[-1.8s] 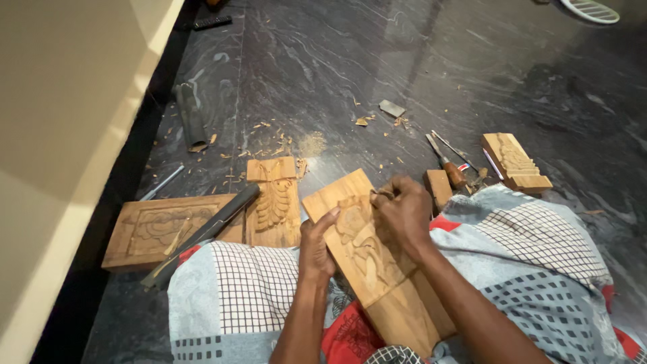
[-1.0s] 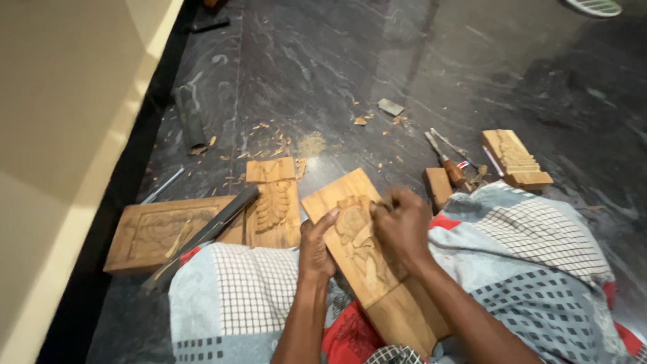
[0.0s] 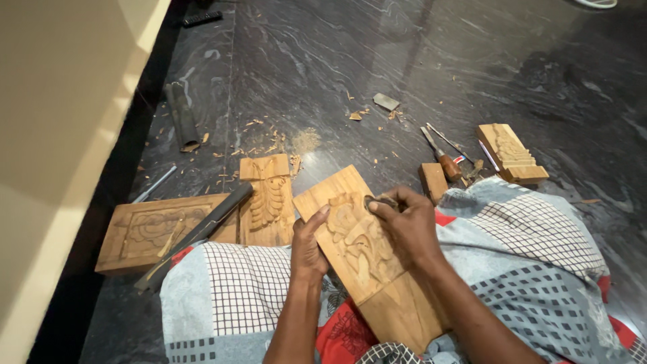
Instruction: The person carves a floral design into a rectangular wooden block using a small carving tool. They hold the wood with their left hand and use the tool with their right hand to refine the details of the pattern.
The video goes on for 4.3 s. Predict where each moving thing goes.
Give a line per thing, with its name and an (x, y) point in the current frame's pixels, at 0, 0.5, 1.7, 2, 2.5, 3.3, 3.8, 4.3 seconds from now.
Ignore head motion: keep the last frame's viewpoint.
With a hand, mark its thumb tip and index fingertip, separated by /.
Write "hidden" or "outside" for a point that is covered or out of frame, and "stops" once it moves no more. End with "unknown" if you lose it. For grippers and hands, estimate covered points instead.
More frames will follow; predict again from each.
small folded piece of sandpaper: (373, 202) (379, 210) (361, 178) (360, 206) (356, 204) (353, 197) (355, 210) (349, 197)
right hand: (375, 204)/(382, 208) (373, 209)/(383, 215) (360, 180)/(364, 182) (358, 203)/(368, 208) (354, 201)/(370, 210) stops

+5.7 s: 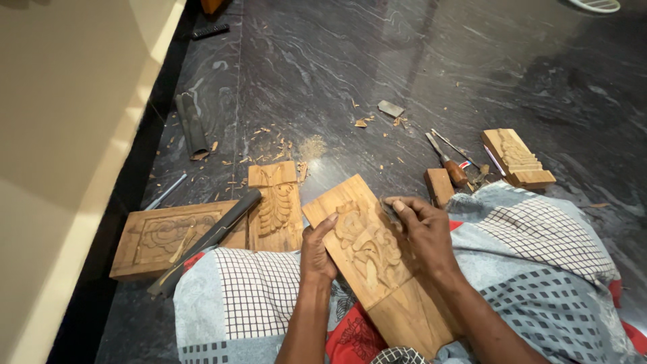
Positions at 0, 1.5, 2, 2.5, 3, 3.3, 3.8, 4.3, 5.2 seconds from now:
small folded piece of sandpaper: (389, 208) (357, 220) (353, 204) (359, 219) (356, 221) (357, 221) (354, 207) (361, 226) (418, 204)
right hand: (396, 207)/(388, 202) (355, 216)/(363, 218) (359, 217)/(365, 220) (351, 216)/(361, 220) (354, 219)/(364, 222) (358, 223)/(360, 222) (360, 216)/(368, 221) (356, 223)/(364, 223) (429, 197)/(421, 198)

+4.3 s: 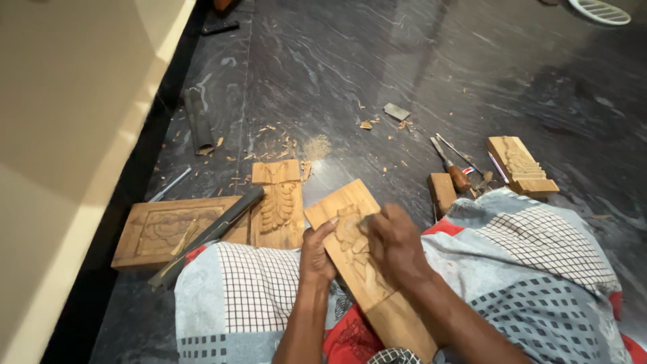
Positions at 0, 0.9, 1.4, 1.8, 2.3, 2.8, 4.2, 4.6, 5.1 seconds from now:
small folded piece of sandpaper: (364, 225) (421, 207) (376, 205) (356, 228) (354, 219) (349, 212) (355, 233) (355, 212) (355, 233)
right hand: (359, 222)/(367, 223) (432, 200)/(424, 201) (383, 211)/(379, 204) (364, 231)/(362, 227) (362, 225)/(363, 224) (360, 227)/(361, 224) (358, 227)/(359, 225) (363, 223)/(366, 224) (365, 228)/(367, 228)

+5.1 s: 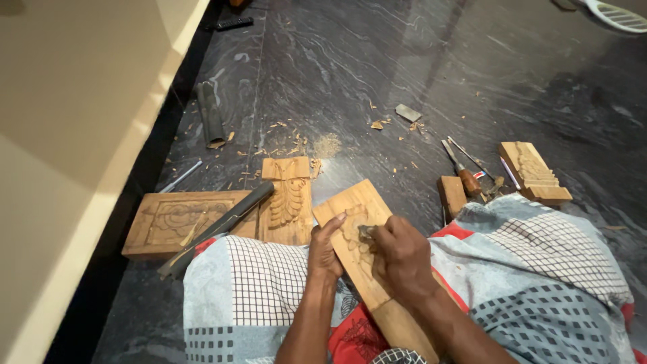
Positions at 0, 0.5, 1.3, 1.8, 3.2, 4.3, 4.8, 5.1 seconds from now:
small folded piece of sandpaper: (366, 233) (366, 209) (370, 214) (395, 181) (361, 237) (353, 226) (393, 201) (363, 236)
right hand: (377, 228)/(378, 228) (377, 223)/(379, 224) (377, 222)/(383, 224) (392, 190)/(392, 187) (368, 234)/(368, 232) (361, 234)/(360, 227) (394, 207)/(393, 206) (375, 231)/(366, 225)

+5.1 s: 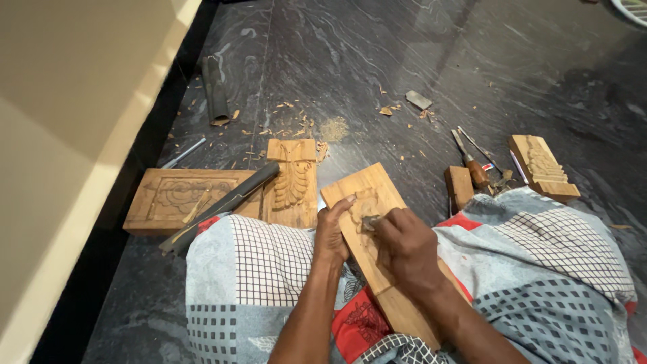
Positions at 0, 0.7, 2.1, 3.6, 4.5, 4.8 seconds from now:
small folded piece of sandpaper: (371, 222) (373, 198) (375, 206) (371, 210) (374, 203) (422, 166)
right hand: (384, 218)/(376, 211) (380, 209)/(380, 207) (381, 214)/(381, 213) (379, 213)/(377, 207) (375, 207)/(376, 205) (424, 169)/(422, 171)

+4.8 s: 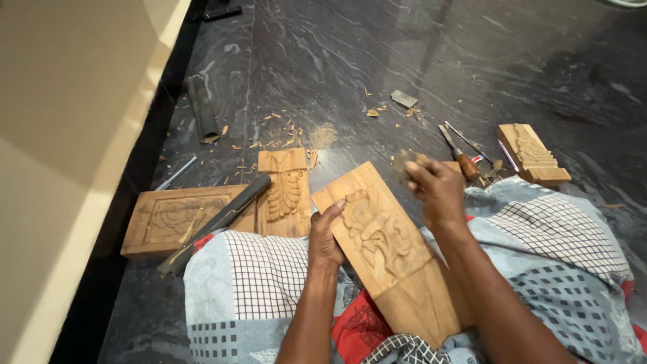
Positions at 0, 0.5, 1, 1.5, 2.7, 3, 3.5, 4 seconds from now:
small folded piece of sandpaper: (408, 164) (437, 191) (421, 193) (385, 193) (385, 187) (384, 179) (382, 180) (430, 188)
right hand: (410, 167)/(409, 168) (445, 189)/(444, 195) (426, 190)/(423, 197) (378, 199)/(390, 203) (384, 194)/(389, 198) (380, 185)/(387, 190) (382, 184)/(384, 190) (431, 186)/(432, 184)

